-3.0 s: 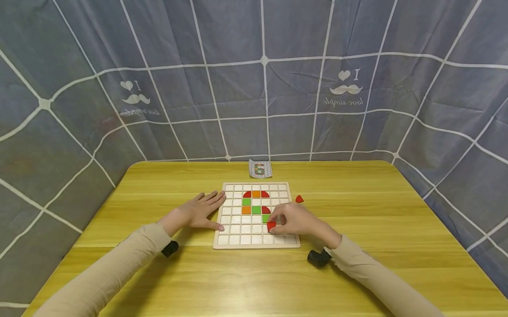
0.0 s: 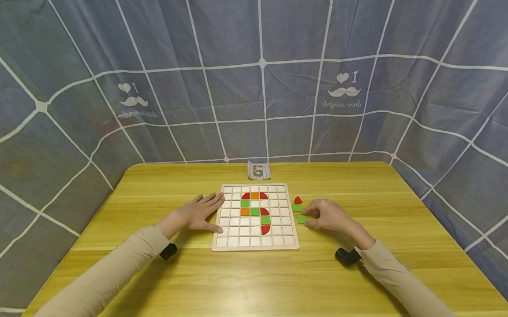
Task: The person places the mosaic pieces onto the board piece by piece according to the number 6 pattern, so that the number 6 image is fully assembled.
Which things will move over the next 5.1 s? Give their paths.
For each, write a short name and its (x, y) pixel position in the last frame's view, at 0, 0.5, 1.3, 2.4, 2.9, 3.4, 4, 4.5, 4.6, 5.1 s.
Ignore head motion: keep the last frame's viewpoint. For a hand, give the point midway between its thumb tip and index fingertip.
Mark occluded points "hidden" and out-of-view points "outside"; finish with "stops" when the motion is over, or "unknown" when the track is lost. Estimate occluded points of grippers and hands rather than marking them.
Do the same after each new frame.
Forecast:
green square mosaic piece: (302, 219) (302, 219) (291, 216) (261, 222) (256, 228) stops
right hand: (301, 221) (302, 221) (291, 219) (260, 224) (255, 230) (255, 233) (256, 233) (267, 220) (270, 216) (287, 204)

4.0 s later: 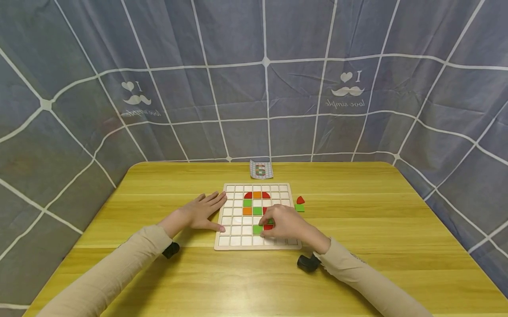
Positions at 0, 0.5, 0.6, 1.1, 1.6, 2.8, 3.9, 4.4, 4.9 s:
red quarter-circle mosaic piece: (300, 201) (300, 201) (300, 201) (300, 201) (300, 200) (300, 199) (311, 211) stops
right hand: (258, 232) (269, 219) (273, 216) (290, 204) (296, 200) (296, 200) (302, 198) (308, 212) (309, 215)

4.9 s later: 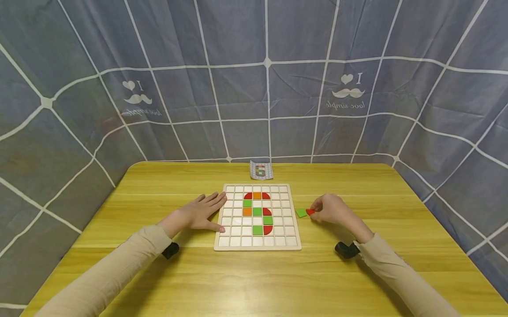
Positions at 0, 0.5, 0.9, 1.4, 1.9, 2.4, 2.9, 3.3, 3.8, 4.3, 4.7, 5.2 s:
red quarter-circle mosaic piece: (310, 212) (309, 209) (300, 210) (281, 215) (262, 220) (250, 225) (246, 229) stops
right hand: (309, 216) (307, 214) (298, 215) (278, 220) (260, 224) (247, 229) (243, 232) (243, 232) (243, 231) (245, 231) (255, 226) (275, 220)

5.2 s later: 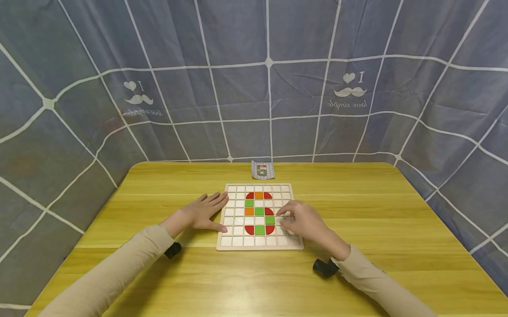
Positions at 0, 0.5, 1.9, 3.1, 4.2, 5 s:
green square mosaic piece: (303, 212) (303, 212) (302, 211) (289, 212) (258, 217) (248, 220)
right hand: (277, 220) (295, 215) (301, 213) (287, 215) (256, 219) (246, 222)

